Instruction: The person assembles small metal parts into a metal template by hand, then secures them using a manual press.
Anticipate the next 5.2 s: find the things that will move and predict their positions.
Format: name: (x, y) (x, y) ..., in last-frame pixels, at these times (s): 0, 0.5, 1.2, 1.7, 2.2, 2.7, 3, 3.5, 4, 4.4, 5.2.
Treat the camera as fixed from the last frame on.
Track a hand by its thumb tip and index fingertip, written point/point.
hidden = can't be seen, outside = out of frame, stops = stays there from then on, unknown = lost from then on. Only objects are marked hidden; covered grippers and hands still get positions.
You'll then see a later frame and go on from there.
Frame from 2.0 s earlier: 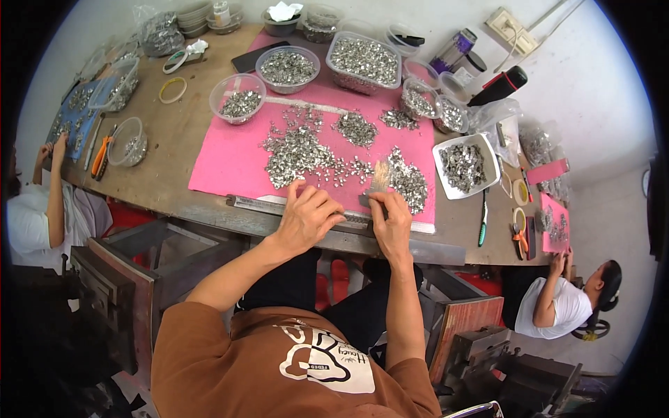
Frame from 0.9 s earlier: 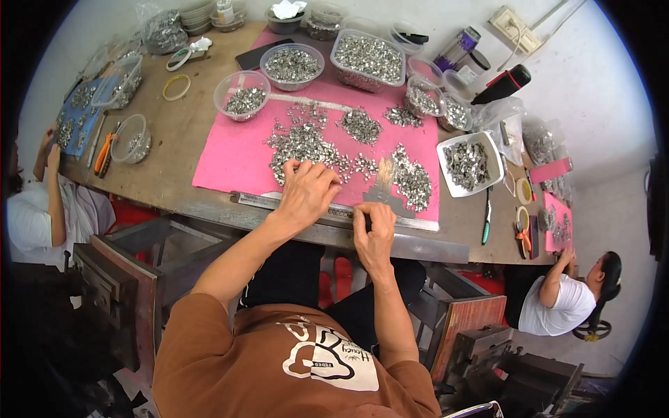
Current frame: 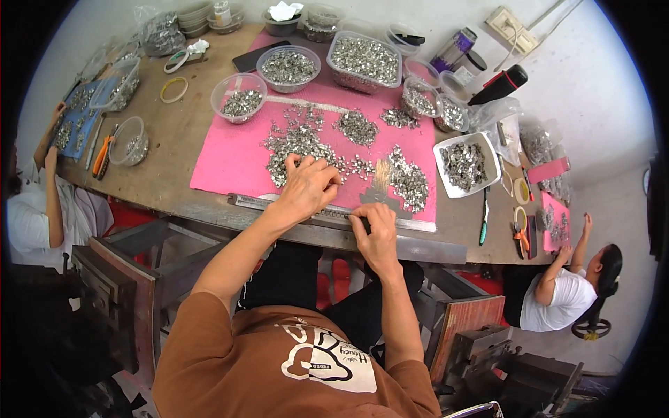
slotted metal template: (337, 218) (340, 222) (345, 223) (348, 221) (350, 222) (348, 222) (348, 223) (348, 221) (346, 222) (339, 220) (335, 219)
left hand: (335, 186)/(333, 182) (341, 201)/(339, 198) (345, 219)/(344, 212) (346, 218)/(345, 212) (349, 213)/(344, 209) (345, 213)/(342, 208) (346, 213)/(343, 208) (353, 216)/(345, 207) (351, 216)/(346, 206) (335, 211)/(332, 205) (248, 216)/(244, 195)
right hand: (351, 218)/(357, 216) (367, 182)/(368, 177) (359, 221)/(363, 216) (362, 180)/(365, 177) (364, 219)/(365, 217) (349, 182)/(350, 178) (355, 186)/(358, 184) (371, 228)/(369, 217) (366, 222)/(368, 215) (366, 217)/(367, 211) (381, 212)/(383, 210)

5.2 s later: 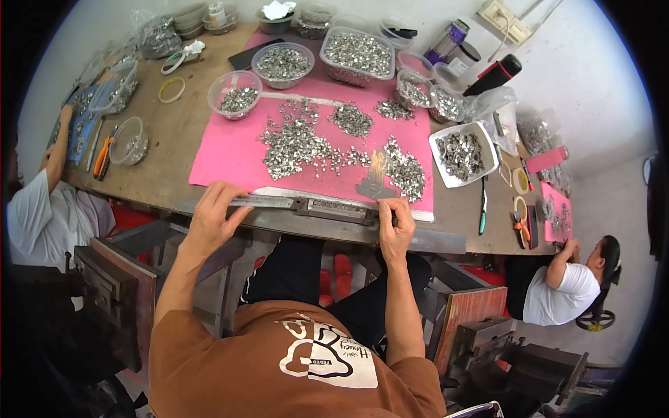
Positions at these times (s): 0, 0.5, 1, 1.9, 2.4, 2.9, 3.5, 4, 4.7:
slotted metal template: (334, 211) (353, 216) (348, 218) (333, 217) (334, 217) (333, 213) (334, 216) stops
long thin metal strip: (264, 202) (346, 210) hidden hidden hidden hidden hidden hidden hidden
left hand: (248, 209)/(243, 188) (347, 221)/(351, 204) (343, 226)/(345, 215) (348, 136)/(348, 132) (346, 186)/(346, 182) (343, 185)/(345, 182) (339, 186)/(338, 182) (338, 187)/(336, 183) (341, 205)/(341, 202)
right hand: (380, 203)/(381, 201) (387, 222)/(388, 213) (374, 234)/(375, 231) (369, 184)/(372, 187) (360, 220)/(362, 216) (361, 221)/(361, 215) (366, 144)/(368, 143) (367, 191)/(370, 191) (355, 217)/(359, 215)

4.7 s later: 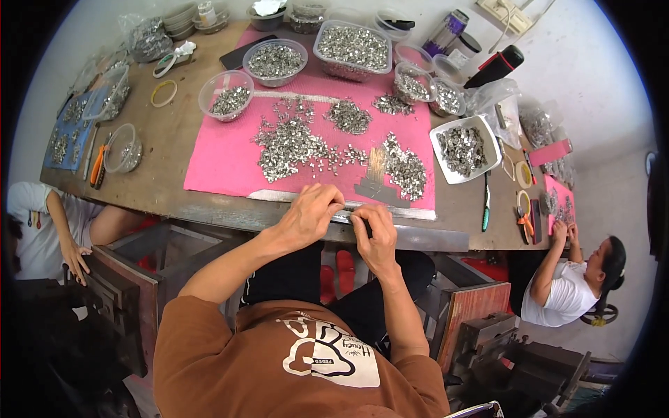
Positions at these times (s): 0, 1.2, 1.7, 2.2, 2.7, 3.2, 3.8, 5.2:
left hand: (338, 206)/(338, 202) (361, 187)/(366, 185) (369, 184)/(369, 178) (359, 179)/(363, 174) (340, 204)/(338, 201) (346, 215)/(345, 211) (344, 215)/(343, 213) (338, 223)/(344, 203)
right hand: (353, 217)/(357, 215) (372, 199)/(376, 195) (369, 207)/(373, 205) (361, 217)/(364, 216) (363, 220)/(363, 215) (377, 191)/(381, 191) (370, 215)/(374, 213) (359, 219)/(361, 216)

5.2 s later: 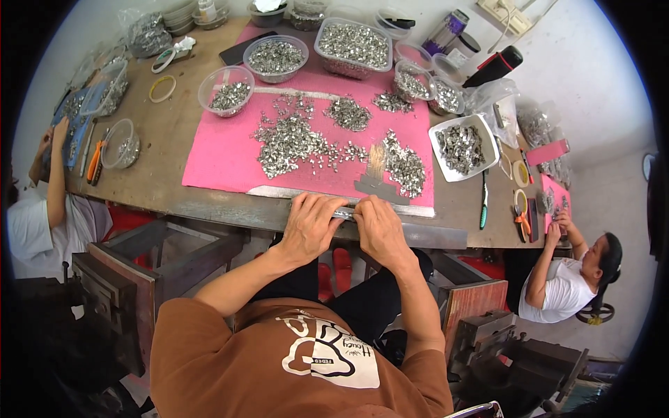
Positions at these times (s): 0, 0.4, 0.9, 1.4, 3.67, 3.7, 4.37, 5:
slotted metal template: (341, 214) (341, 213) (341, 213) (345, 214) (333, 211) (332, 212) (331, 210) (319, 205)
left hand: (337, 220)/(344, 199) (338, 220)/(344, 200) (338, 222)/(345, 201) (338, 220)/(344, 201) (286, 119)/(287, 116) (285, 116)/(286, 114) (322, 169)/(325, 164) (306, 172)/(308, 166)
right hand: (358, 215)/(360, 213) (359, 217)/(361, 213) (359, 222)/(356, 216) (359, 227)/(359, 219) (366, 214)/(369, 211) (365, 214)/(368, 212) (363, 222)/(364, 215) (323, 180)/(329, 179)

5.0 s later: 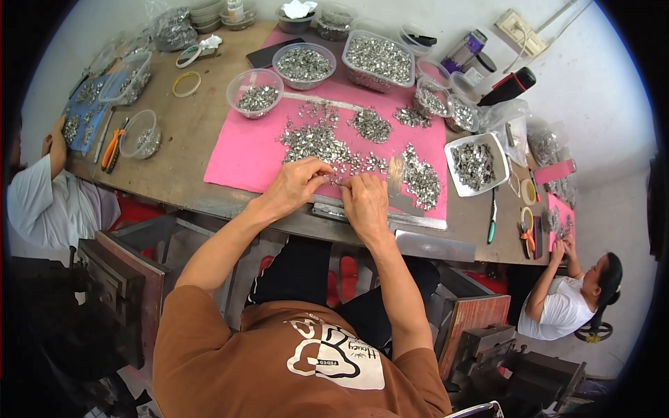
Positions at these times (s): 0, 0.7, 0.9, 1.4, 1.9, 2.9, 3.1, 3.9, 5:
left hand: (328, 179)/(329, 173) (317, 190)/(321, 187) (319, 190)/(324, 185) (322, 192)/(323, 189) (327, 211)/(326, 207) (330, 180)/(330, 177) (329, 179)/(329, 177) (341, 219)/(342, 212) (320, 181)/(322, 179)
right hand: (342, 188)/(348, 187) (342, 216)/(344, 213) (345, 220)/(343, 214) (357, 192)/(355, 185) (349, 210)/(351, 208) (355, 191)/(355, 187) (350, 181)/(354, 179) (353, 195)/(354, 193) (352, 219)/(354, 214)

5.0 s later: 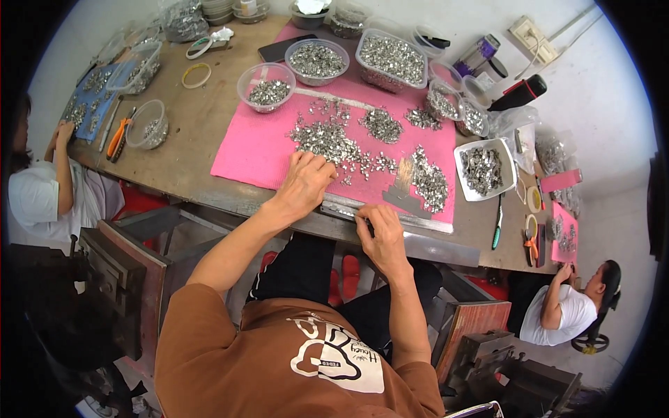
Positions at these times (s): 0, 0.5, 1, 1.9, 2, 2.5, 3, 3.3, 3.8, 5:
slotted metal template: (343, 211) (344, 210) (358, 218) (360, 216) (360, 217) (359, 217) (360, 218) (347, 212) (343, 211) (363, 219)
left hand: (329, 179)/(331, 177) (338, 186)/(337, 181) (355, 215)/(353, 210) (357, 217)/(357, 212) (357, 218)/(359, 213) (353, 217)/(355, 211) (353, 221)/(357, 212) (337, 196)/(340, 188) (336, 174)/(336, 172) (361, 218)/(362, 214)
right hand: (360, 218)/(362, 214) (351, 183)/(356, 183) (365, 193)/(372, 192) (371, 215)/(375, 213) (370, 217)/(375, 216) (370, 217)/(375, 216) (370, 216)/(374, 215) (365, 217)/(370, 215) (364, 216)/(367, 214) (377, 220)/(379, 216)

